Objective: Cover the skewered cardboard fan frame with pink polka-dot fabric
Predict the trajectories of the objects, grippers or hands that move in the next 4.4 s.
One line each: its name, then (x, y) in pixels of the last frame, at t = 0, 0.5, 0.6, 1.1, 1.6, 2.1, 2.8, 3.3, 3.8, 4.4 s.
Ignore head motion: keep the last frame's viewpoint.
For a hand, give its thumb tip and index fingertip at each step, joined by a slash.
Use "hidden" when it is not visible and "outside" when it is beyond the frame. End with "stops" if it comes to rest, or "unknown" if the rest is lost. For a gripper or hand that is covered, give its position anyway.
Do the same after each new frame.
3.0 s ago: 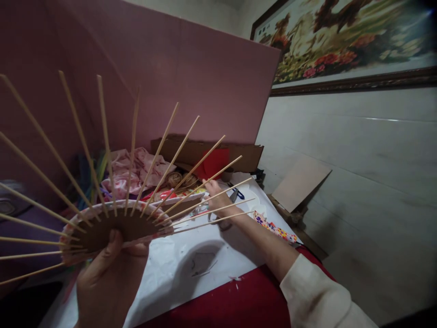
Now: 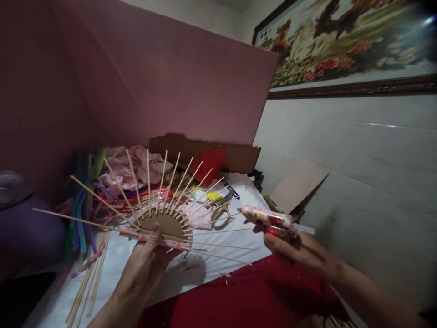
cardboard fan frame with wooden skewers: (163, 225) (170, 231) (169, 232) (160, 226) (158, 227) (157, 226) (157, 227) (158, 227) (158, 227) (161, 229)
floral-patterned hot glue gun: hidden (227, 230) (225, 224) (220, 246) (216, 244) (215, 243) (219, 239) (217, 241) (217, 240) (217, 232)
left hand: (168, 227)/(169, 236) (179, 237)/(174, 245) (179, 237)/(174, 243) (170, 232)/(172, 243) (170, 232)/(172, 242) (170, 233)/(174, 243) (170, 233)/(172, 242) (172, 234)/(175, 245) (173, 235)/(176, 246) (174, 237)/(176, 249)

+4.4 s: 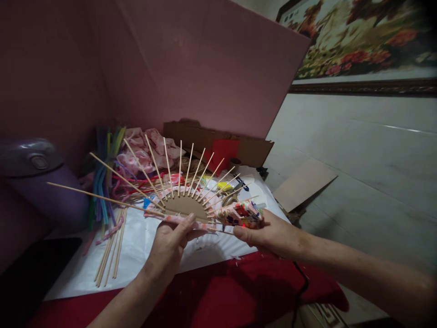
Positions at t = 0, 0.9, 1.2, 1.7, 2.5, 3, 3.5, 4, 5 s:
cardboard fan frame with wooden skewers: (184, 207) (188, 208) (190, 209) (192, 210) (193, 213) (192, 211) (192, 211) (192, 212) (195, 215)
floral-patterned hot glue gun: (241, 214) (242, 207) (241, 205) (241, 204) (241, 203) (244, 205) (244, 209) (245, 208) (241, 205)
left hand: (197, 215)/(198, 226) (200, 217)/(202, 230) (202, 218)/(204, 230) (203, 219)/(206, 231) (206, 221)/(206, 234) (205, 221)/(205, 233) (204, 221)/(204, 234) (203, 221)/(204, 233) (205, 223)/(209, 232)
right hand: (230, 230)/(247, 234) (229, 220)/(253, 225) (228, 217)/(254, 223) (229, 216)/(248, 232) (230, 213)/(252, 223) (231, 215)/(253, 227) (230, 220)/(253, 231) (230, 220)/(252, 227) (229, 218)/(248, 225)

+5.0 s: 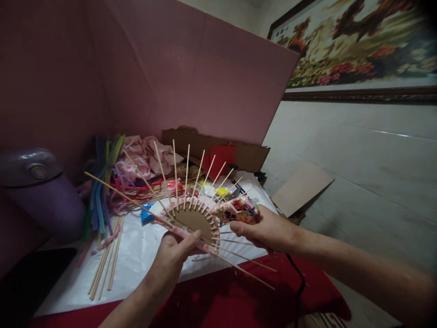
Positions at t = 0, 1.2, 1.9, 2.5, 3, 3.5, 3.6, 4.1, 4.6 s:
cardboard fan frame with wooden skewers: (193, 222) (194, 224) (197, 228) stops
floral-patterned hot glue gun: (238, 211) (234, 206) (232, 204) (230, 203) (227, 202) (226, 200) stops
left hand: (202, 230)/(206, 239) (204, 231)/(209, 237) (206, 234)/(212, 235) (208, 235)/(214, 233) (209, 235)/(211, 242) (209, 237)/(213, 238) (209, 237)/(213, 238) (209, 237)/(214, 236) (209, 237)/(213, 242)
right hand: (226, 224)/(245, 231) (222, 218)/(240, 228) (220, 217)/(237, 225) (217, 217)/(235, 225) (215, 215)/(230, 224) (212, 214)/(221, 219) (212, 213)/(222, 220) (211, 216)/(222, 222) (209, 209)/(226, 223)

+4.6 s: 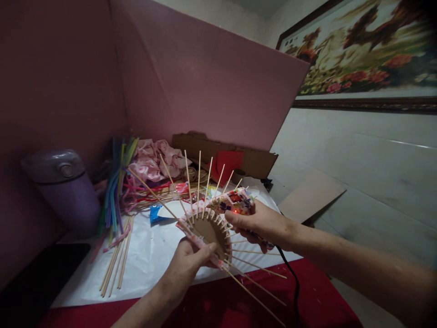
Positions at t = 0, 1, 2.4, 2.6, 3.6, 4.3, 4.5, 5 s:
cardboard fan frame with wooden skewers: (208, 233) (200, 227) (204, 230) stops
floral-patterned hot glue gun: (235, 203) (237, 200) (230, 205) (230, 204) (219, 210) (224, 206) (225, 205) (217, 209)
left hand: (219, 241)/(222, 246) (212, 234)/(216, 244) (218, 238)/(219, 243) (217, 237)/(217, 244) (217, 239)/(222, 239) stops
right hand: (221, 213)/(237, 228) (226, 198)/(223, 225) (216, 208)/(233, 233) (217, 208)/(235, 232) (204, 218)/(221, 235) (210, 212)/(229, 233) (210, 212)/(230, 232) (203, 214)/(213, 233)

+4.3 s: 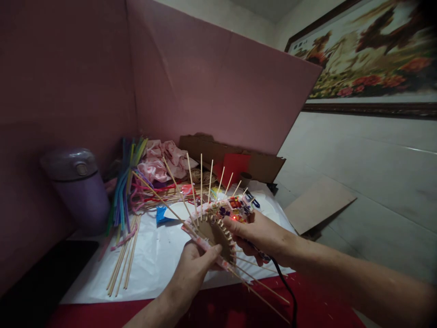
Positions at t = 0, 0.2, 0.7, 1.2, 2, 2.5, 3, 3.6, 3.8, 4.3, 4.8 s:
floral-patterned hot glue gun: (234, 210) (235, 209) (227, 213) (222, 220) (224, 221) (220, 226) (224, 219) (218, 225) (218, 225) (220, 227) (225, 231)
left hand: (225, 243)/(230, 240) (225, 244)/(230, 241) (227, 244)/(232, 242) (229, 243)/(234, 243) (229, 247)/(231, 247) (228, 248)/(231, 246) (229, 246)/(234, 249) (229, 250)/(232, 251) (229, 248)/(233, 248) (231, 252)/(233, 246) (230, 251)/(233, 239)
right hand: (220, 216)/(239, 239) (220, 216)/(240, 238) (213, 218)/(222, 238) (206, 229)/(226, 248) (212, 228)/(221, 252) (202, 240)/(220, 255) (209, 228)/(228, 248) (201, 235)/(218, 258) (199, 237)/(215, 254) (203, 238)/(219, 256) (210, 241)/(227, 262)

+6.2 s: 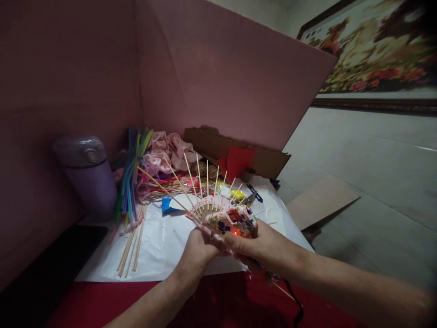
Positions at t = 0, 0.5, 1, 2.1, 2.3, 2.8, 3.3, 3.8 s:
cardboard fan frame with wooden skewers: (214, 222) (214, 222) (215, 222) (213, 220) (212, 219) (211, 217) stops
floral-patterned hot glue gun: (234, 222) (231, 221) (230, 220) (242, 226) (244, 226) (239, 224) stops
left hand: (238, 247)/(237, 229) (238, 248)/(237, 232) (240, 246)/(238, 228) (242, 243)/(244, 224) (241, 243)/(242, 227) (241, 242)/(242, 230) (234, 248)/(238, 225) (233, 242)/(236, 218)
right hand: (219, 232)/(236, 252) (213, 232)/(233, 247) (212, 232)/(228, 244) (230, 237)/(250, 261) (231, 236)/(251, 260) (226, 234)/(239, 253) (229, 227)/(240, 248) (221, 232)/(233, 245)

